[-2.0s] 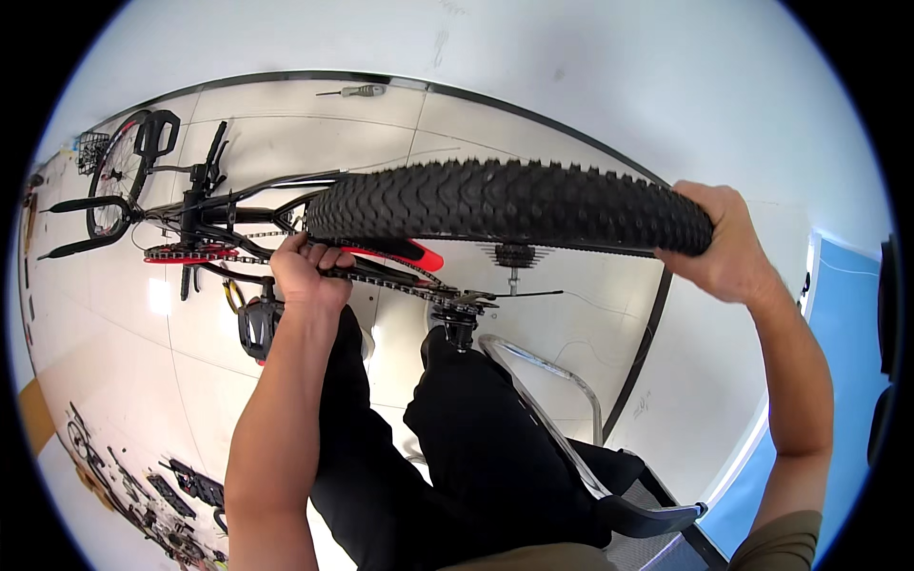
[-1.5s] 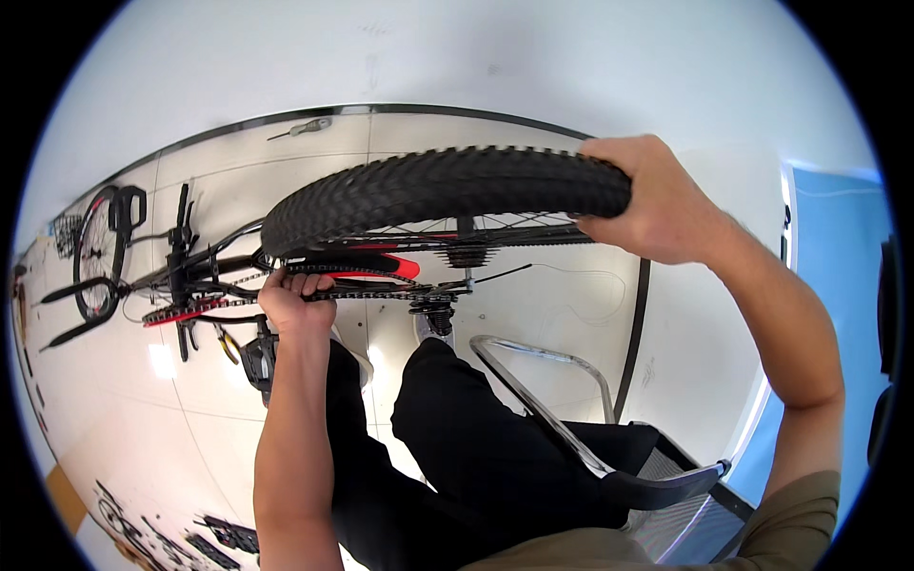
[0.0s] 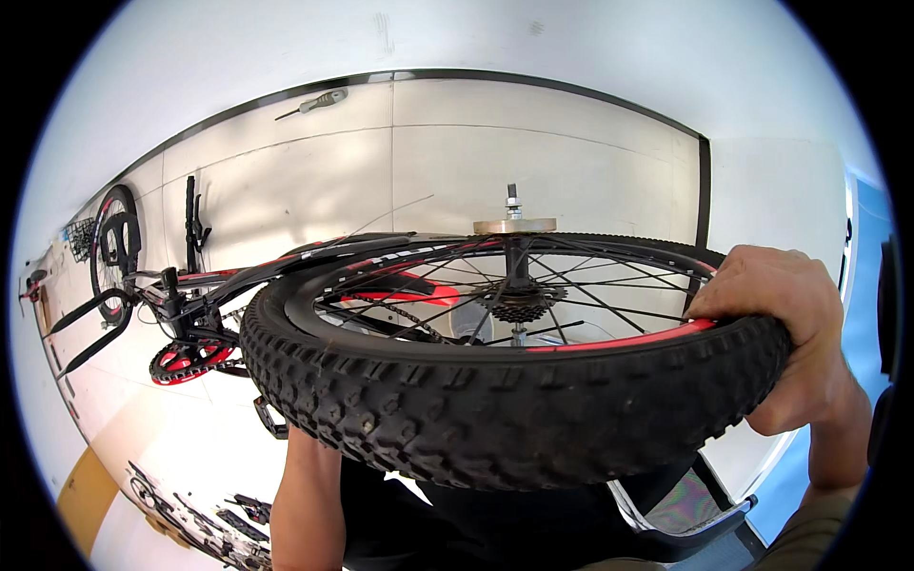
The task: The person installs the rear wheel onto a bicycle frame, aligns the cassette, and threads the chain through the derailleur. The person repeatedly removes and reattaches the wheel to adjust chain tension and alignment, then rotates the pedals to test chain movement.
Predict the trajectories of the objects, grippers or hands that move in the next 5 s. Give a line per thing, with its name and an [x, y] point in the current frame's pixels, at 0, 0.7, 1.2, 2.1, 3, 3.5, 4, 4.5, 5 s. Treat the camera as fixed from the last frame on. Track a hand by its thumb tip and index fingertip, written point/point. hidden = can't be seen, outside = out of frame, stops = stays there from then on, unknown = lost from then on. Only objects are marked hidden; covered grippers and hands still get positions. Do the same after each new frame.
rear bicycle wheel with cassette: [517, 350] [507, 338] [506, 328] [501, 309] [564, 212] [683, 253] [691, 177] [552, 99] [546, 58]
black and red bicycle frame: [214, 303] [204, 308] [204, 310] [204, 312] [209, 320] [208, 311] [212, 306] stops
metal bicycle chain: [228, 365] [231, 367] [221, 364] [237, 357] [264, 328] [266, 325] [272, 329] stops
left hand: [316, 339]/[327, 319] [309, 312]/[334, 293] [306, 300]/[334, 278] [284, 294]/[319, 260] [308, 296]/[309, 326] stops
right hand: [725, 398]/[710, 316] [702, 375]/[699, 334] [707, 380]/[708, 340] [684, 371]/[691, 339] [794, 335]/[804, 307] [825, 356]/[838, 344] [805, 265]/[813, 250] [671, 101]/[679, 81] [661, 23]/outside

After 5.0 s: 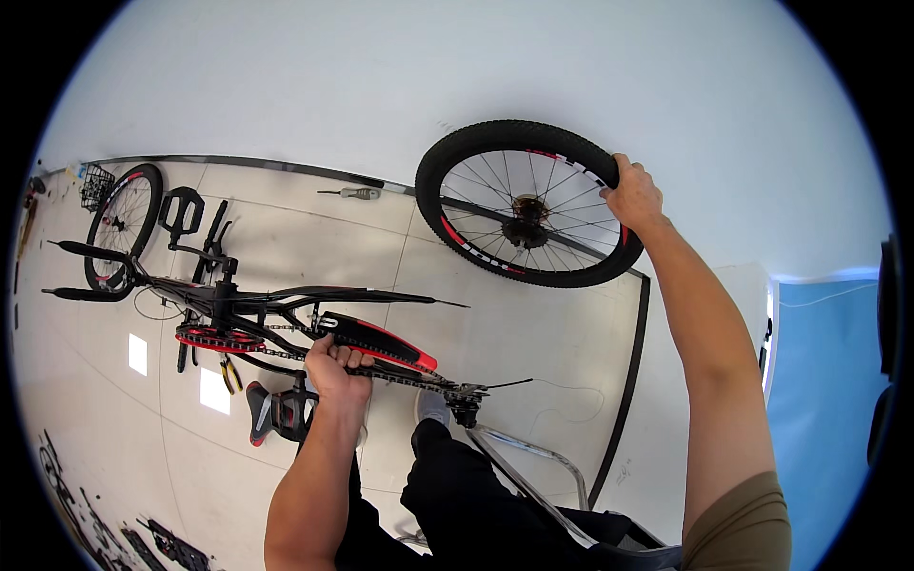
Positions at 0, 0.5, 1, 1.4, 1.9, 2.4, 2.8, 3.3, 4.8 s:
black and red bicycle frame: [250, 310] [249, 308] [239, 310] [229, 309] [204, 319] [158, 350] [162, 390] [177, 383] [209, 376]
metal bicycle chain: [297, 354] [290, 348] [288, 349] [269, 348] [313, 352] [226, 380] [213, 434] [216, 429] [215, 446]
left hand: [330, 334]/[328, 355] [340, 330]/[340, 351] [330, 330]/[330, 349] [306, 324]/[303, 346] [244, 308]/[246, 338] [190, 359]/[208, 358] [260, 457]/[264, 444] [253, 437]/[259, 431] [214, 437]/[239, 437]
right hand: [608, 193]/[615, 160] [627, 185]/[633, 150] [630, 190]/[639, 158] [544, 330]/[544, 308] [445, 397]/[424, 376] [369, 446]/[352, 420] [332, 508]/[326, 487] [340, 521]/[329, 501] [359, 523]/[344, 524]

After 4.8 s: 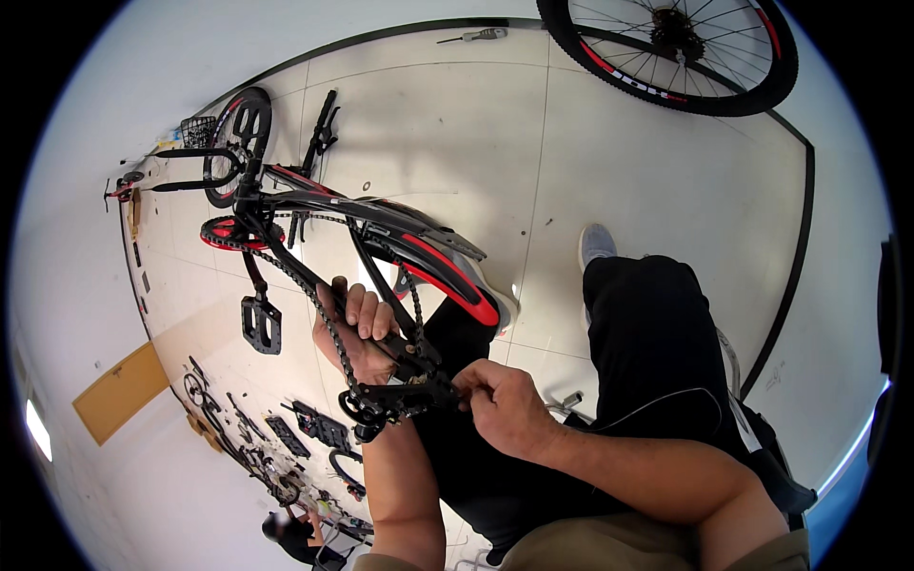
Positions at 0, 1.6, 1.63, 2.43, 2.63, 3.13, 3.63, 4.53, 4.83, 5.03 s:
black and red bicycle frame: [303, 221] [300, 230] [300, 231] [279, 236] [279, 233] [272, 231] [275, 231] [279, 236] [276, 235] [271, 237]
metal bicycle chain: [314, 297] [323, 307] [323, 307] [344, 320] [349, 309] [324, 298] [323, 321] [311, 321] [307, 314] [303, 312]
left hand: [315, 288]/[342, 283] [336, 278]/[349, 276] [336, 278]/[347, 284] [344, 273]/[357, 299] [345, 272]/[357, 298] [344, 270]/[358, 298] [347, 269]/[358, 289] [348, 264]/[359, 294] stops
right hand: [477, 385]/[459, 385] [468, 376]/[464, 372] [470, 377]/[466, 371] [500, 412]/[471, 353] [506, 393]/[485, 368] [484, 430]/[488, 416] [457, 413]/[451, 398] [451, 427]/[445, 423] [447, 418]/[440, 407] [451, 404]/[442, 394]

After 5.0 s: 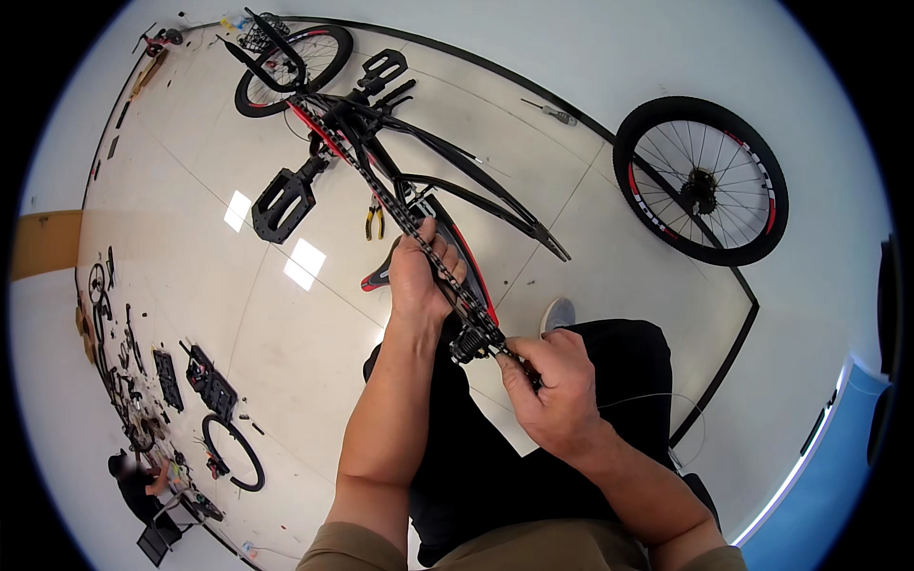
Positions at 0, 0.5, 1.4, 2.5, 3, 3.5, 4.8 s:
black and red bicycle frame: [374, 150] [378, 151] [395, 149] [408, 150] [404, 142] [399, 138] [366, 146]
metal bicycle chain: [403, 226] [411, 230] [400, 243] [421, 236] [425, 218] [428, 207] [451, 170]
left hand: [428, 219]/[425, 241] [430, 221]/[428, 242] [415, 221]/[415, 242] [444, 246]/[438, 240] [449, 262]/[460, 260] [496, 282]/[488, 282] [502, 234]/[497, 239]
right hand: [507, 363]/[510, 349] [498, 366]/[501, 356] [518, 398]/[521, 375] [497, 394]/[490, 377] [508, 380]/[500, 370] [516, 376]/[512, 359] [545, 345]/[546, 335]

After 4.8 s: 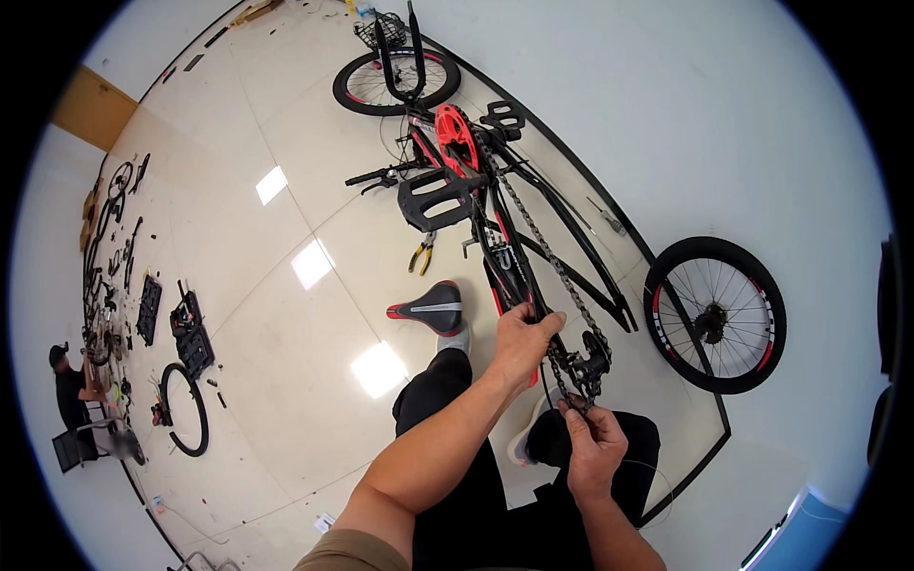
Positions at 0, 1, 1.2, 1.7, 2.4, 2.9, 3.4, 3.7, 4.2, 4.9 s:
rear bicycle wheel with cassette: [713, 317] [713, 317] [713, 317] [713, 317] [714, 314] [708, 331] [731, 377] [732, 405] [731, 424] [673, 348]
black and red bicycle frame: [478, 193] [494, 189] [508, 184] [560, 193] [565, 195] [570, 195] [555, 201] [552, 202] [542, 192] [533, 197]
metal bicycle chain: [543, 246] [533, 255] [513, 235] [526, 243] [537, 245] [546, 247] [544, 241] [545, 242] [547, 234] [550, 247]
left hand: [563, 313]/[556, 316] [536, 281]/[552, 310] [538, 285]/[558, 309] [553, 313]/[564, 319] [560, 305]/[566, 306] [568, 304]/[576, 305] [573, 299]/[581, 301] [574, 295]/[582, 300] [585, 293]/[587, 300] [592, 294]/[586, 298]
right hand: [570, 415]/[573, 407] [620, 373]/[617, 358] [583, 343]/[573, 327] [611, 334]/[600, 312] [764, 323]/[780, 308] [746, 348]/[755, 347] [783, 433]/[793, 434] [787, 472]/[800, 465] [787, 499]/[802, 487] [751, 413]/[763, 401]

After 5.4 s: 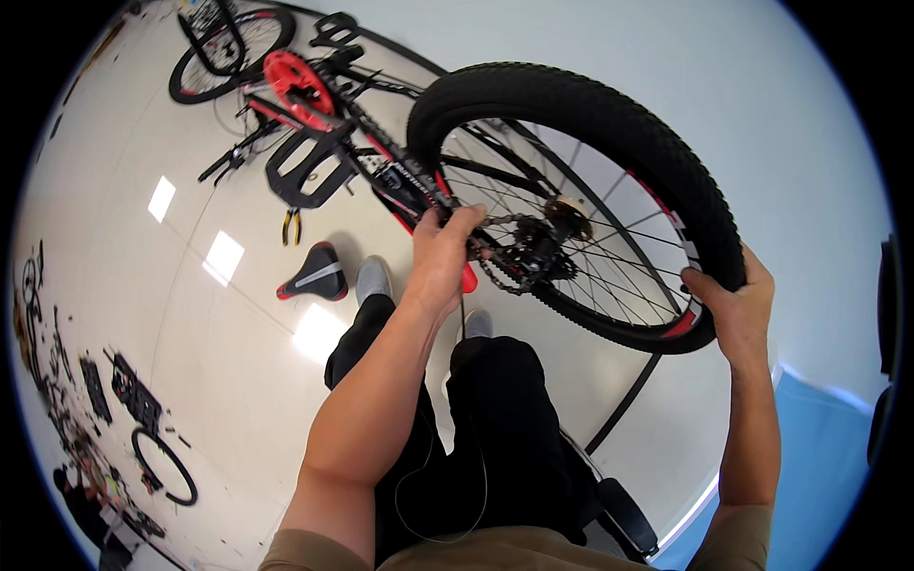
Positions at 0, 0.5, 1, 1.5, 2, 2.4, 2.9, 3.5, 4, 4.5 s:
rear bicycle wheel with cassette: [571, 217] [575, 217] [571, 217] [573, 208] [590, 202] [586, 216] [587, 223] [585, 205] [583, 223] [582, 223]
black and red bicycle frame: [350, 121] [345, 127] [343, 131] [338, 129] [337, 122] [343, 134] [362, 148] stops
metal bicycle chain: [397, 157] [395, 145] [394, 139] [401, 139] [397, 131] [397, 155] [408, 175] [399, 169] [404, 173] [406, 170]
left hand: [479, 206]/[473, 211] [488, 215]/[480, 221] [490, 214]/[481, 214] [487, 212]/[477, 213] [483, 207]/[470, 210] [474, 213]/[468, 217] [478, 225]/[473, 228] [476, 224]/[472, 225] [481, 229]/[476, 232] [481, 227]/[476, 232]
right hand: [691, 273]/[702, 256] [700, 268]/[707, 245] [700, 269]/[707, 243] [711, 266]/[720, 253] [724, 273]/[730, 257] [727, 266]/[725, 253] [730, 250]/[722, 246] [715, 268]/[723, 248] [722, 249]/[718, 243] [717, 259]/[716, 248]

